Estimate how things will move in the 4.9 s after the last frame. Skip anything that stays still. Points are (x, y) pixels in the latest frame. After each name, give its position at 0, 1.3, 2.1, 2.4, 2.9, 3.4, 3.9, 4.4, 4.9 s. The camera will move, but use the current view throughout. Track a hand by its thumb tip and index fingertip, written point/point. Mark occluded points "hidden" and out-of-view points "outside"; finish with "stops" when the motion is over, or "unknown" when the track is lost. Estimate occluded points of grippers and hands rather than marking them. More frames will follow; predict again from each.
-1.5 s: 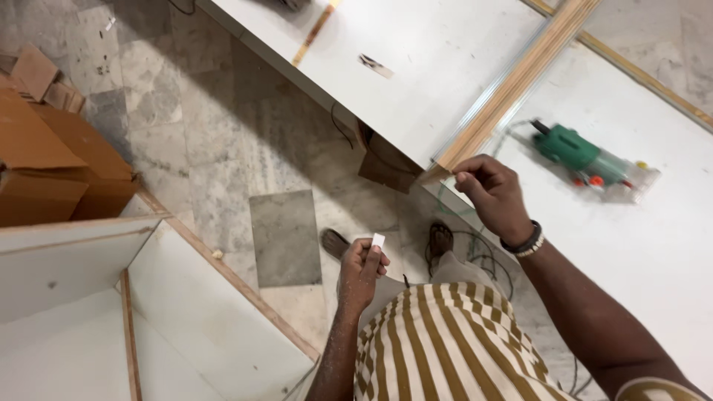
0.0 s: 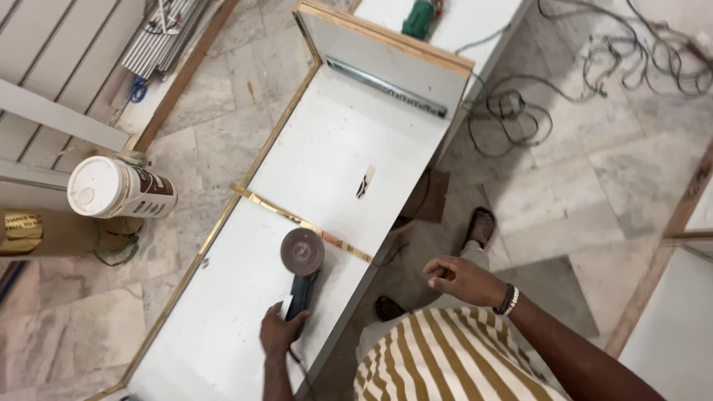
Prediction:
angle grinder with sanding disc: (302, 275) (467, 229) (417, 252) (426, 256) (422, 272) (429, 294) (442, 291) (451, 282) (449, 284)
short white edge banding strip: (285, 307) (338, 243) (305, 264) (335, 237) (341, 243) (342, 239) (281, 227) (305, 237) (300, 233)
left hand: (309, 316)/(283, 308) (338, 246)/(340, 247) (331, 234)/(333, 235) (331, 237)/(337, 238) (338, 244)/(345, 245) (338, 241)/(343, 240) (322, 204)/(320, 201) (339, 218)/(340, 212) (338, 212)/(336, 208)
right hand: (431, 281)/(431, 274) (466, 229)/(438, 217) (452, 260)/(420, 240) (454, 267)/(424, 242) (444, 258)/(414, 235) (447, 260)/(413, 230) (447, 258)/(416, 237) stops

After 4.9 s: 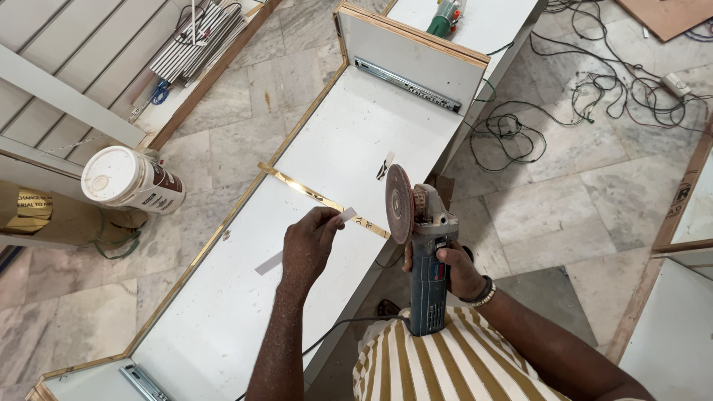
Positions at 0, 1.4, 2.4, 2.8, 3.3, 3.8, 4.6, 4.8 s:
angle grinder with sanding disc: (428, 246) (409, 257) (410, 254) (407, 253) (407, 253) (425, 235) (318, 241) (307, 250)
short white edge banding strip: (305, 241) (312, 212) (311, 214) (312, 215) (312, 218) (385, 275) (306, 303) (299, 313)
left hand: (338, 219)/(336, 217) (368, 196)/(361, 196) (362, 196)/(353, 196) (363, 199)/(356, 198) (362, 203)/(356, 202) (423, 302)/(393, 277) (334, 287)/(310, 289) (323, 293)/(300, 295)
right hand: (441, 252)/(411, 241) (440, 251)/(411, 251) (438, 251)/(410, 248) (437, 251)/(408, 248) (430, 257)/(405, 251) (441, 243)/(418, 236) (436, 268)/(425, 275) (436, 267)/(427, 274)

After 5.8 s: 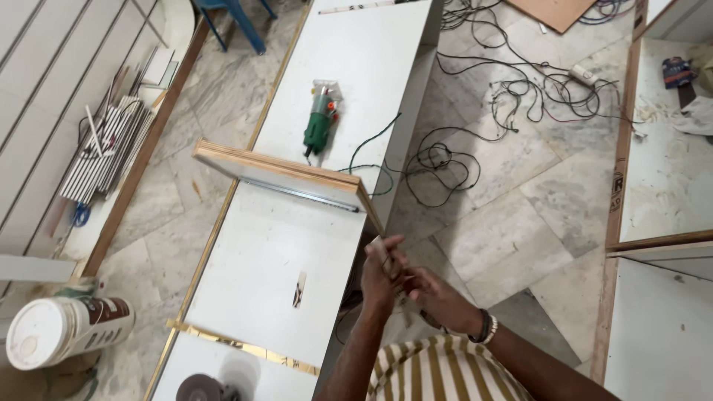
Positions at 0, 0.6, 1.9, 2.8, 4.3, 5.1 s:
short white edge banding strip: (381, 254) (464, 129) outside outside outside outside
left hand: (363, 246)/(399, 240) (450, 90)/(454, 83) outside outside outside outside
right hand: (411, 292)/(401, 279) (481, 153)/(478, 154) outside outside outside outside

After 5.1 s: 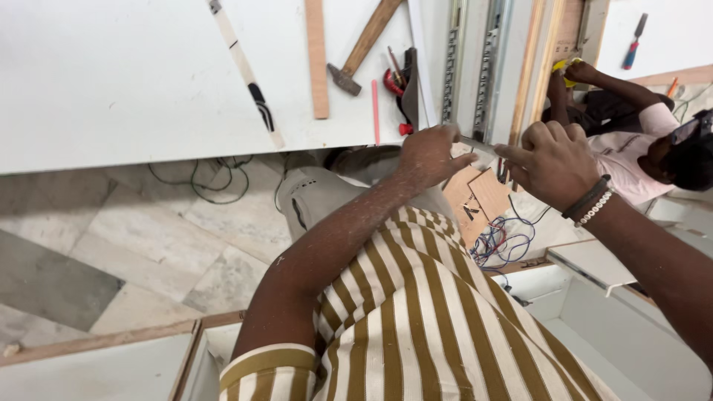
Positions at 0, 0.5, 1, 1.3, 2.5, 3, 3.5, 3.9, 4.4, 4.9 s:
short white edge banding strip: (477, 145) (464, 151) (452, 134) (444, 150) (429, 130) (430, 126) (428, 112) (435, 114) (455, 230) (475, 242)
left hand: (479, 163)/(454, 142) (451, 149)/(441, 135) (436, 131)/(428, 128) (428, 128)/(422, 126) (432, 130)/(401, 81) (438, 136)/(422, 106) (436, 121)/(422, 112) (438, 122)/(423, 119) (439, 239)/(436, 231) (478, 253)/(466, 236)
right hand: (509, 168)/(500, 152) (491, 171)/(487, 155) (476, 157)/(482, 102) (461, 180)/(475, 132) (466, 200)/(462, 182) (445, 205)/(439, 201) (446, 224)/(439, 221) (439, 230)/(433, 227) (476, 221)/(472, 213) (501, 234)/(496, 226)

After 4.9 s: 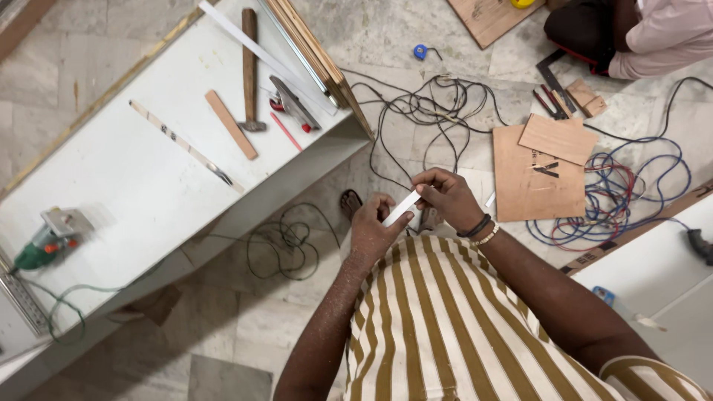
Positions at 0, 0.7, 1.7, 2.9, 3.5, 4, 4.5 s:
short white edge banding strip: (401, 208) (400, 208) (336, 236) (322, 235) (357, 221) (386, 215) (376, 203)
left hand: (409, 217)/(391, 208) (414, 214)/(405, 205) (340, 241)/(337, 233) (312, 236)/(323, 244) (354, 223)/(363, 228) (384, 214)/(393, 218) (380, 206)/(387, 206)
right hand: (419, 187)/(414, 183) (432, 191)/(427, 195) (356, 206)/(357, 216) (327, 217)/(328, 214) (366, 212)/(359, 195) (402, 209)/(393, 193) (393, 189)/(402, 183)

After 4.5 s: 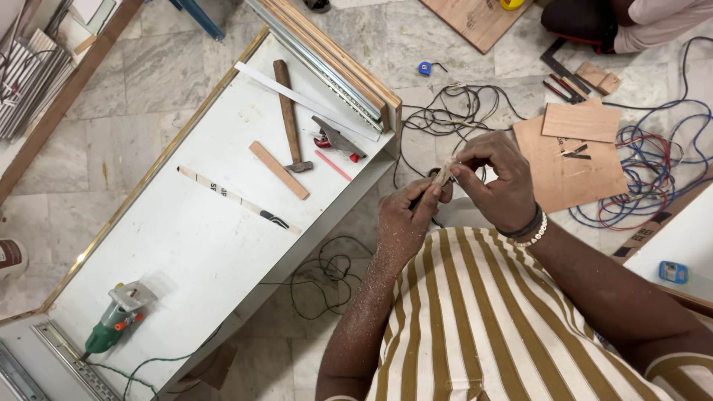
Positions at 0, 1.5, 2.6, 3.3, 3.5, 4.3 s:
short white edge banding strip: (436, 184) (418, 191) (424, 177) (426, 182) (432, 177) (479, 146)
left hand: (439, 187)/(443, 187) (478, 140)/(461, 149) (467, 137)/(458, 137) (471, 145)/(462, 144) (467, 141)/(460, 140) (479, 140)/(477, 142)
right hand: (451, 166)/(460, 158) (478, 134)/(478, 126) (477, 130)/(478, 125) (474, 133)/(474, 134) (486, 115)/(487, 121) (492, 150)/(497, 139)

